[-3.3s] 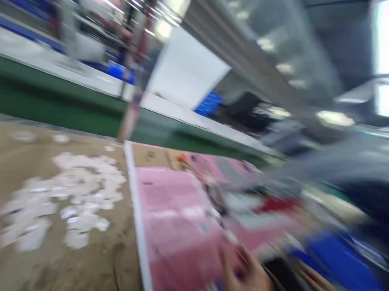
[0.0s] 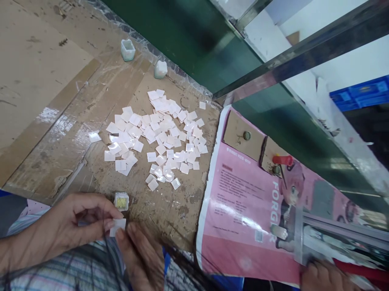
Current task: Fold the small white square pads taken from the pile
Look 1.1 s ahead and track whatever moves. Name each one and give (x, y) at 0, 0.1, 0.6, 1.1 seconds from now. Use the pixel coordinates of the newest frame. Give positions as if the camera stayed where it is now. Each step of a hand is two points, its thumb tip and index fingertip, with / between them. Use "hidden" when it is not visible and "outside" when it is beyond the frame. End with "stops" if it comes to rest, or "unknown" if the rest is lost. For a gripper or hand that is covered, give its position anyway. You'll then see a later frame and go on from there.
small white square pad: (117, 227) (121, 229) (123, 205) (123, 202)
left hand: (112, 220)/(114, 224) (111, 219)/(116, 219) (111, 198)/(123, 194) (110, 197)/(123, 196)

